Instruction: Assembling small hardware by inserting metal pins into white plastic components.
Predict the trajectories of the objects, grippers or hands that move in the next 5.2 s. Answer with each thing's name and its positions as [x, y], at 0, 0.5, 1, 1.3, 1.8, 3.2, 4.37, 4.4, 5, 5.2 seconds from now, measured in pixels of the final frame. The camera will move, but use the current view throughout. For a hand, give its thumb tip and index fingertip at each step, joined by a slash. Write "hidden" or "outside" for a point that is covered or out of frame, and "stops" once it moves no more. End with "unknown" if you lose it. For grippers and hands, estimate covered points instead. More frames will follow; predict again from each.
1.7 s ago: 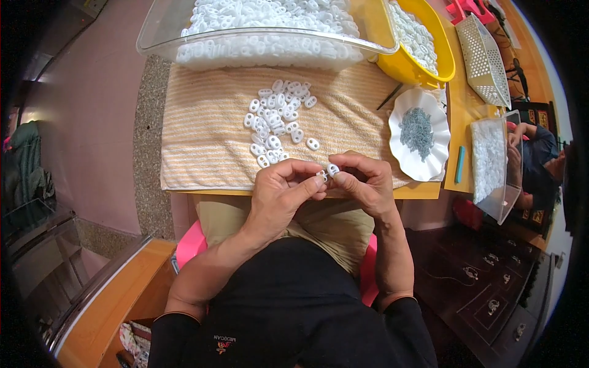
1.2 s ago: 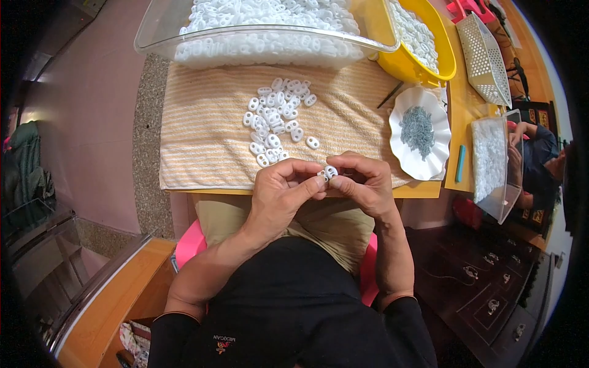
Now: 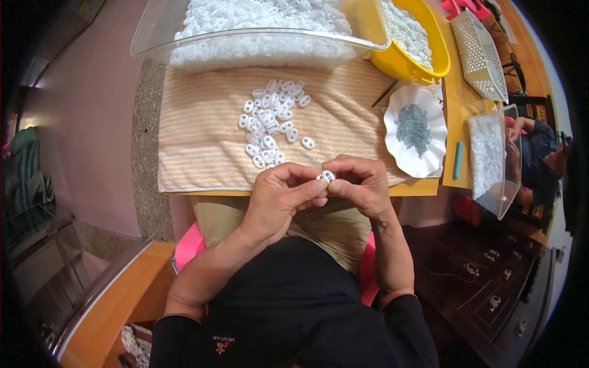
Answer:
white oval two-hole plastic housing: [328, 177] [326, 183] [325, 189] [325, 192] [323, 196] [428, 73] hidden hidden hidden hidden
left hand: [318, 182]/[319, 174] [317, 188]/[312, 185] [319, 191]/[313, 189] [319, 198]/[314, 194] [320, 199]/[312, 194] [326, 188]/[325, 192] [265, 143]/[264, 148] [262, 141]/[261, 147] [256, 138]/[256, 143] [257, 138]/[256, 143]
right hand: [331, 185]/[324, 169] [328, 195]/[323, 173] [322, 204]/[321, 181] [323, 206]/[319, 181] [319, 212]/[317, 183] [424, 75]/[427, 72] [317, 152]/[322, 144] [316, 151]/[322, 143] [312, 140]/[313, 130] [312, 144]/[309, 130]

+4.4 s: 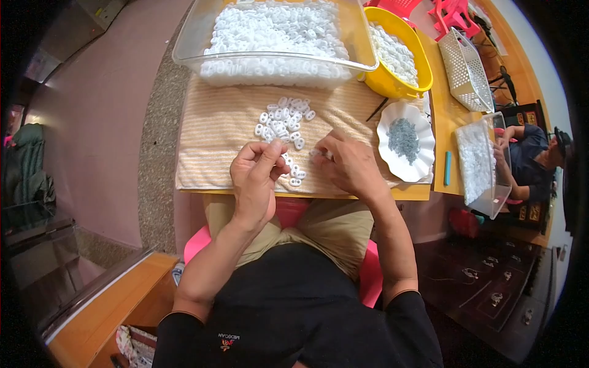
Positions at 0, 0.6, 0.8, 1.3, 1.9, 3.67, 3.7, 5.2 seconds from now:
small white plastic insert: hidden hidden hidden hidden hidden [304, 154] [305, 155] [322, 177]
left hand: [276, 144]/[275, 150] [272, 141]/[271, 147] [272, 141]/[271, 147] [270, 139]/[268, 145] [261, 138]/[261, 143] [301, 159]/[301, 149] [303, 160]/[302, 149] [315, 179]/[316, 174]
right hand: [320, 158]/[324, 152] [316, 149]/[317, 140] [317, 152]/[314, 140] [305, 171]/[306, 155] [311, 163]/[310, 152] [314, 154]/[307, 153] [314, 154]/[308, 154] [396, 155]/[396, 151]

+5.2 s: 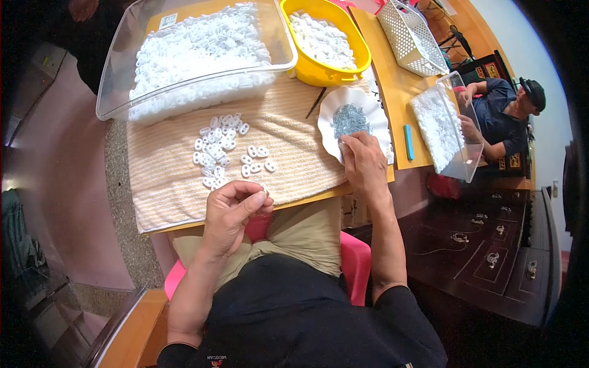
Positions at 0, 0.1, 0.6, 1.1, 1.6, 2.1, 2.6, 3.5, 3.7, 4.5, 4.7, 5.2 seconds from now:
small white plastic insert: [266, 191] [268, 193] [271, 197] [272, 198] [273, 199] [273, 200] [275, 200] [275, 194] hidden hidden hidden hidden
tiny metal pin: hidden hidden hidden hidden hidden hidden [352, 133] [278, 192] hidden hidden hidden hidden
left hand: [260, 196]/[260, 190] [263, 198]/[262, 192] [271, 205]/[267, 192] [271, 205]/[270, 191] [272, 205]/[271, 192] [273, 205]/[272, 193] [274, 205]/[274, 194] [272, 197]/[272, 192] [271, 197]/[270, 192] [276, 202]/[272, 198] [276, 200]/[273, 196] [279, 191]/[278, 186]
right hand: [345, 145]/[345, 140] [347, 142]/[346, 138] [346, 138]/[346, 132] [346, 136]/[347, 135] [354, 133]/[354, 128] [353, 133]/[355, 133] [356, 135]/[356, 133] [285, 192]/[281, 194] [282, 194]/[280, 194] [285, 193]/[281, 207] [285, 192]/[281, 205] [290, 189]/[286, 194]

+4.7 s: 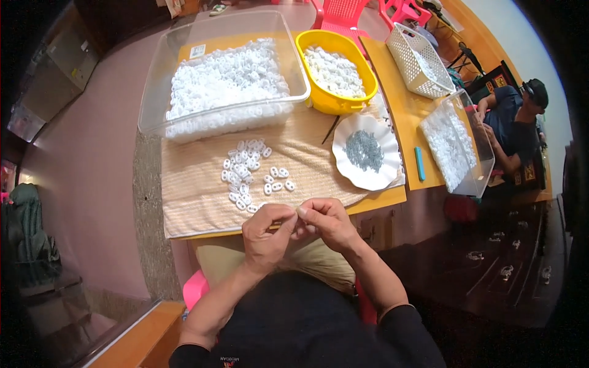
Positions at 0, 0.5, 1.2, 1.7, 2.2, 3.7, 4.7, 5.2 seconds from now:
tiny metal pin: hidden hidden [324, 183] [311, 195] [307, 197] [303, 200] [298, 202] [298, 203]
left hand: [293, 215]/[291, 211] [296, 207]/[295, 203] [305, 178]/[303, 174] [305, 195]/[305, 191] [301, 196]/[300, 195] [291, 199]/[294, 192] [290, 209]/[293, 200] [290, 209]/[294, 201]
right hand: [302, 208]/[298, 220] [306, 206]/[303, 211] [327, 184]/[323, 186] [317, 198]/[312, 200] [311, 202]/[309, 202] [309, 200]/[304, 199] [305, 203]/[300, 202] [304, 204]/[299, 206]

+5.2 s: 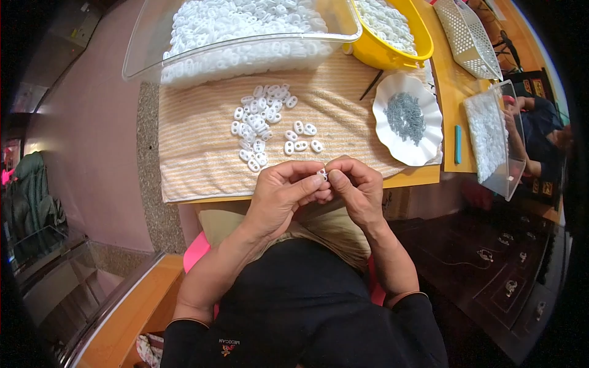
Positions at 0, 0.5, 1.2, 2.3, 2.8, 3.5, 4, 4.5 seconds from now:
small white plastic insert: [323, 174] [324, 177] [324, 176] [260, 143] [263, 142] [267, 144] [271, 147] [275, 150]
white oval two-hole plastic housing: hidden hidden hidden [290, 176] [292, 180] [302, 173] [302, 177] [310, 174]
left hand: [316, 177]/[320, 167] [317, 180]/[322, 169] [318, 179]/[322, 168] [256, 148]/[256, 136] [259, 150]/[259, 138] [262, 151]/[263, 139] [266, 152]/[267, 141] [271, 155]/[272, 144]
right hand: [333, 173]/[326, 173] [333, 175]/[327, 173] [332, 178]/[326, 171] [307, 174]/[302, 164] [296, 183]/[304, 179] [321, 183]/[321, 172] [308, 181]/[310, 173] [313, 179]/[318, 173]

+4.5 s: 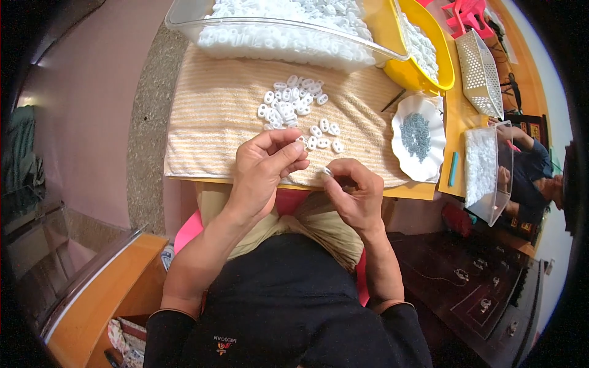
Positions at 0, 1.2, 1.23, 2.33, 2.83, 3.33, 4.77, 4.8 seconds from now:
small white plastic insert: [301, 141] [317, 158] [317, 158] [323, 166] [322, 168] [323, 169] [328, 176] [329, 177]
left hand: [297, 145]/[298, 134] [312, 162]/[313, 151] [312, 162]/[315, 151] [317, 168]/[319, 158] [317, 169]/[320, 161] [318, 170]/[320, 161] [326, 177]/[323, 173] [326, 178]/[322, 174]
right hand: [328, 176]/[334, 172] [328, 177]/[327, 161] [327, 177]/[326, 161] [336, 176]/[334, 154] [335, 177]/[334, 157] [333, 178]/[331, 158] [335, 189]/[331, 167] [335, 189]/[332, 166]

